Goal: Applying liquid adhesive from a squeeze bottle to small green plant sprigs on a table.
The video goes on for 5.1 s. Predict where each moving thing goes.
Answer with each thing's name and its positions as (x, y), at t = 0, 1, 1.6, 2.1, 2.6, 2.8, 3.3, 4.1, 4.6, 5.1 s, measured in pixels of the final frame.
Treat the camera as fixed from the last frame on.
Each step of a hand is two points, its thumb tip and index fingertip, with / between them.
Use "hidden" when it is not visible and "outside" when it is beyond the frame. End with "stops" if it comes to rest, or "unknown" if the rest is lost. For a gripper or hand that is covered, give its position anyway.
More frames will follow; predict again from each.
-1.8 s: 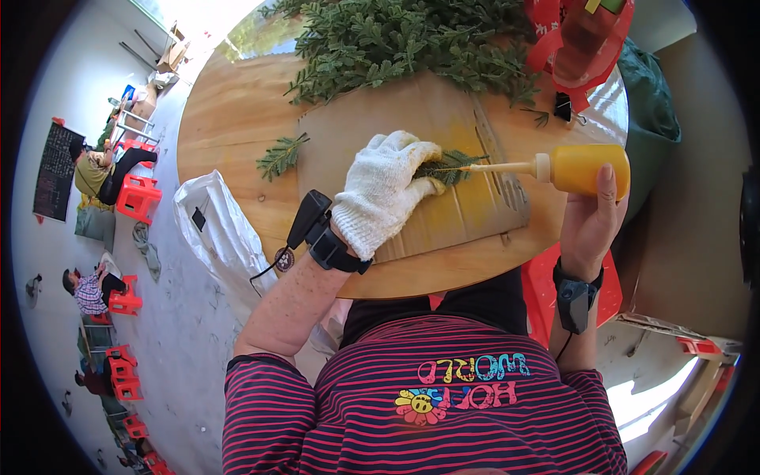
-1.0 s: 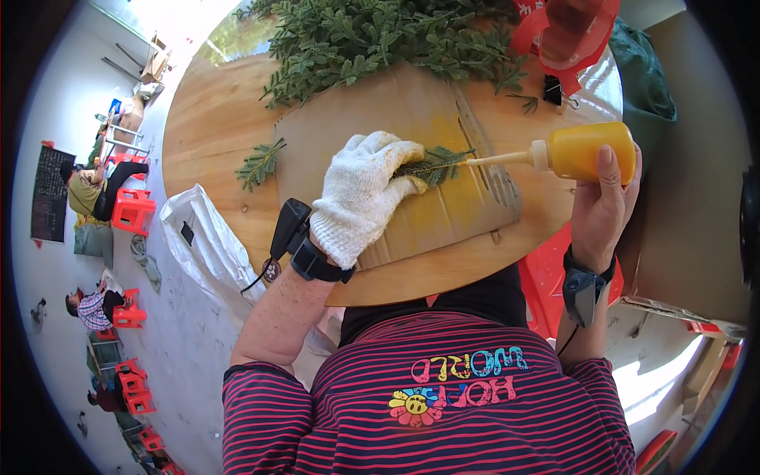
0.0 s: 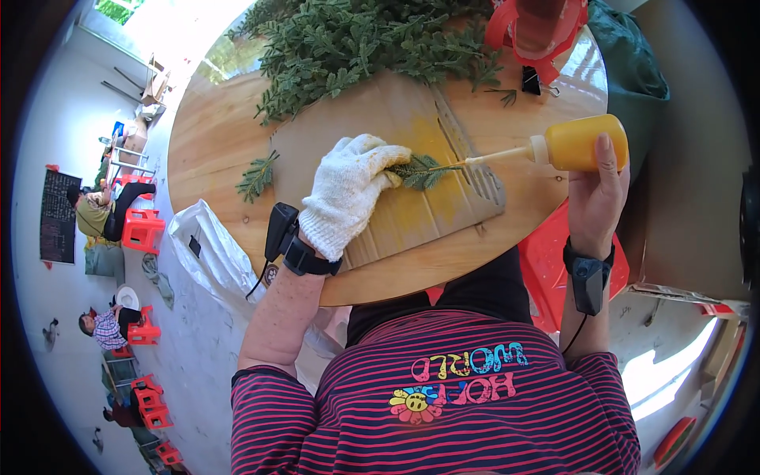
yellow squeeze bottle: (576, 145) (598, 162) (548, 154) (544, 157) (556, 151) (556, 153) (559, 154) (560, 153) (562, 157) (561, 167)
green plant sprig: hidden hidden hidden hidden (370, 163) (364, 151) (383, 176) (402, 168) (414, 172) (409, 170)
left hand: (394, 179)/(404, 157) (391, 174)/(398, 154) (292, 128)/(283, 106) (310, 87)/(306, 77) (327, 146)/(345, 132) (325, 160)/(340, 144) (347, 172)/(364, 170) (387, 200)/(385, 162) (391, 185)/(389, 154) (401, 186)/(393, 154)
right hand: (612, 140)/(601, 122) (626, 167)/(613, 146) (581, 153)/(570, 135) (576, 157)/(564, 137) (592, 153)/(574, 132) (593, 154)/(576, 135) (595, 156)/(579, 137) (596, 154)/(578, 135) (597, 158)/(580, 137) (595, 169)/(588, 146)

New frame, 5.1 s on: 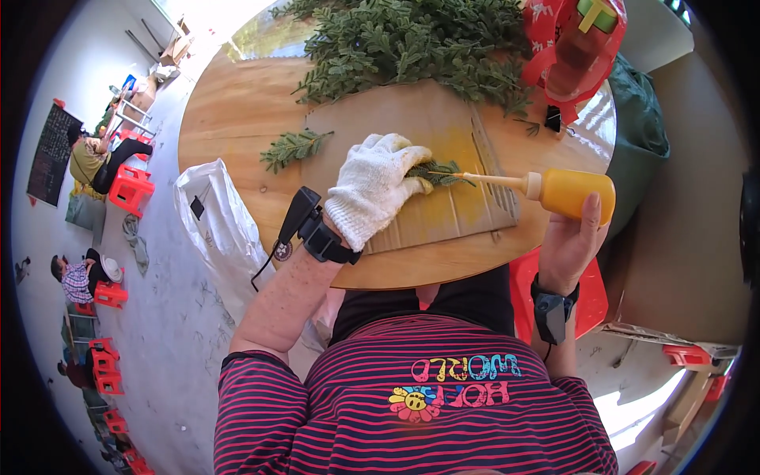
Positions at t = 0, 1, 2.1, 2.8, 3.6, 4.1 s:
yellow squeeze bottle: (570, 194) (560, 192) (586, 217) (569, 193) (550, 186) (552, 186)
green plant sprig: (437, 173) (438, 175) hidden (306, 133) hidden hidden
right hand: (599, 198)/(595, 180) (586, 193)/(597, 178) (612, 222)/(614, 208) (598, 199)/(592, 181) (579, 190)/(573, 173) (579, 190)/(574, 173)

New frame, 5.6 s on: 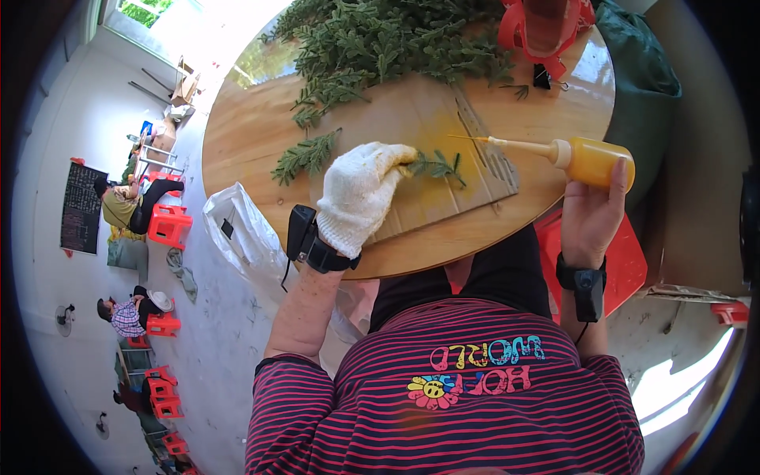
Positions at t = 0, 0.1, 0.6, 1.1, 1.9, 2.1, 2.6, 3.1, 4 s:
yellow squeeze bottle: (593, 162) (600, 159) (593, 157) (599, 157) (577, 155) (570, 151) (550, 146) (564, 153) (595, 173)
green plant sprig: (437, 167) (435, 143) (432, 155) (440, 163) (442, 164) (440, 164) (445, 165) hidden hidden
left hand: (403, 173)/(407, 152) (396, 162)/(406, 141) (383, 173)/(400, 151) (422, 155)/(422, 137) (437, 178)/(428, 150) (439, 178)/(430, 151) (439, 180)/(434, 155) unknown
right hand: (625, 166)/(611, 147) (633, 166)/(618, 146) (626, 162)/(611, 143) (632, 160)/(615, 142) (610, 154)/(599, 134) (602, 148)/(596, 128) (578, 139)/(582, 120) (593, 147)/(598, 130) (622, 172)/(624, 156)

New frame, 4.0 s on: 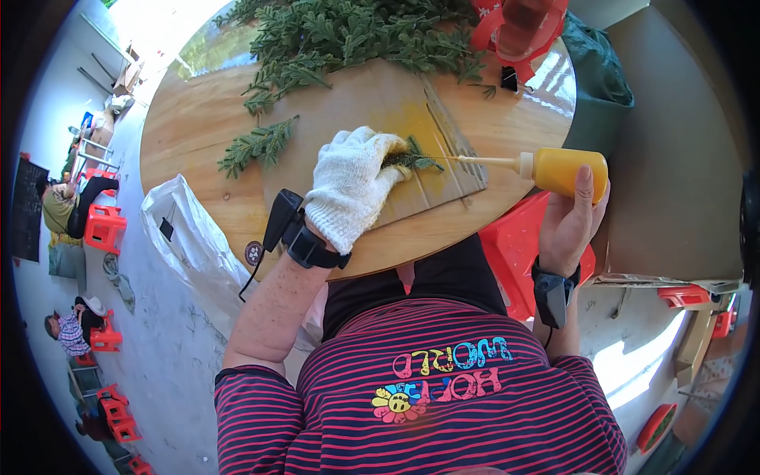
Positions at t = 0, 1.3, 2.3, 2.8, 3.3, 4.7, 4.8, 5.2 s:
yellow squeeze bottle: (563, 171) (533, 155) (518, 154) (523, 151) (525, 153) (543, 137) (537, 135) (525, 126)
green plant sprig: hidden hidden (226, 105) (313, 117) (335, 126) (406, 143) stops
right hand: (591, 171)/(590, 157) (568, 153)/(555, 138) (548, 153)/(539, 136) (554, 153)/(542, 136) (558, 154)/(544, 137) (575, 138)/(568, 120) (568, 135)/(564, 117) (551, 118)/(558, 101)

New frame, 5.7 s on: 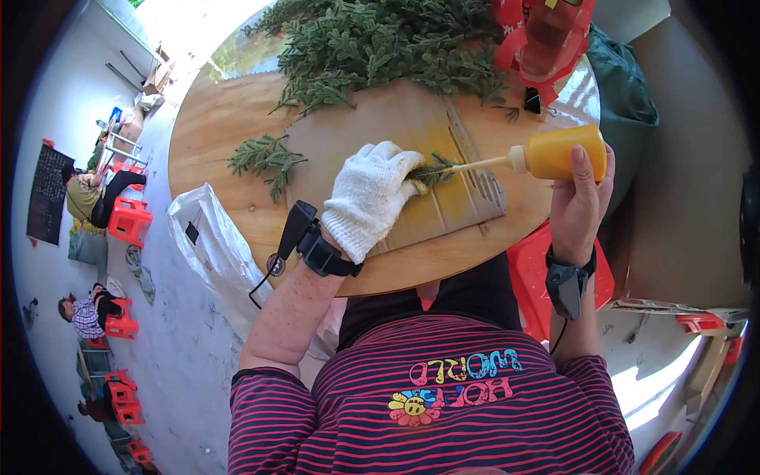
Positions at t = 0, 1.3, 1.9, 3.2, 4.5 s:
yellow squeeze bottle: (558, 154) (587, 177) (577, 176) (555, 170) (520, 150)
green plant sprig: (433, 171) (440, 173) (315, 150) hidden hidden
green plant sprig: hidden hidden hidden (358, 134) (405, 174)
left hand: (419, 185)/(419, 162) (416, 185)/(419, 161) (304, 165)/(296, 148) (348, 119)/(358, 112) (397, 190)/(389, 163)
right hand: (587, 149)/(586, 133) (613, 173)/(608, 162) (605, 177)/(593, 160) (586, 175)/(575, 155) (547, 140)/(552, 121)

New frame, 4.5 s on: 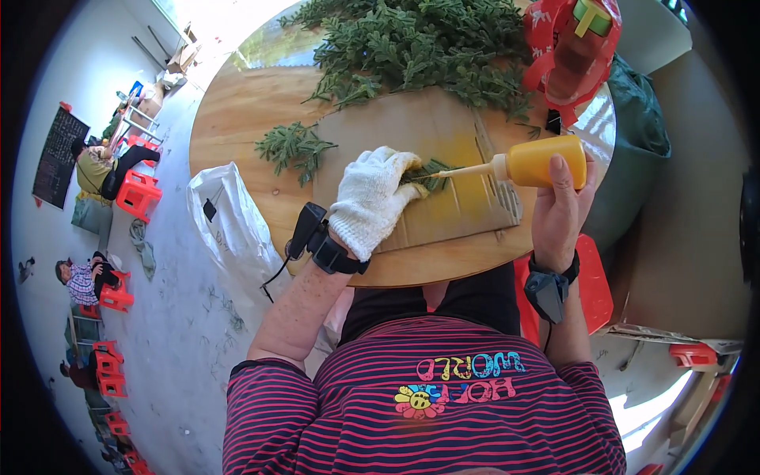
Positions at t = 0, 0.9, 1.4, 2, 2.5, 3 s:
yellow squeeze bottle: (539, 164) (573, 170) (581, 185) (559, 178) (557, 174) (561, 172)
small bunch of green sprigs: (293, 147) (293, 147) (293, 147) (316, 137) (296, 106) (243, 123)
right hand: (565, 156)/(570, 140) (599, 166)/(598, 154) (608, 187)/(598, 170) (585, 178)/(573, 162) (581, 171)/(572, 159) (587, 168)/(575, 153)

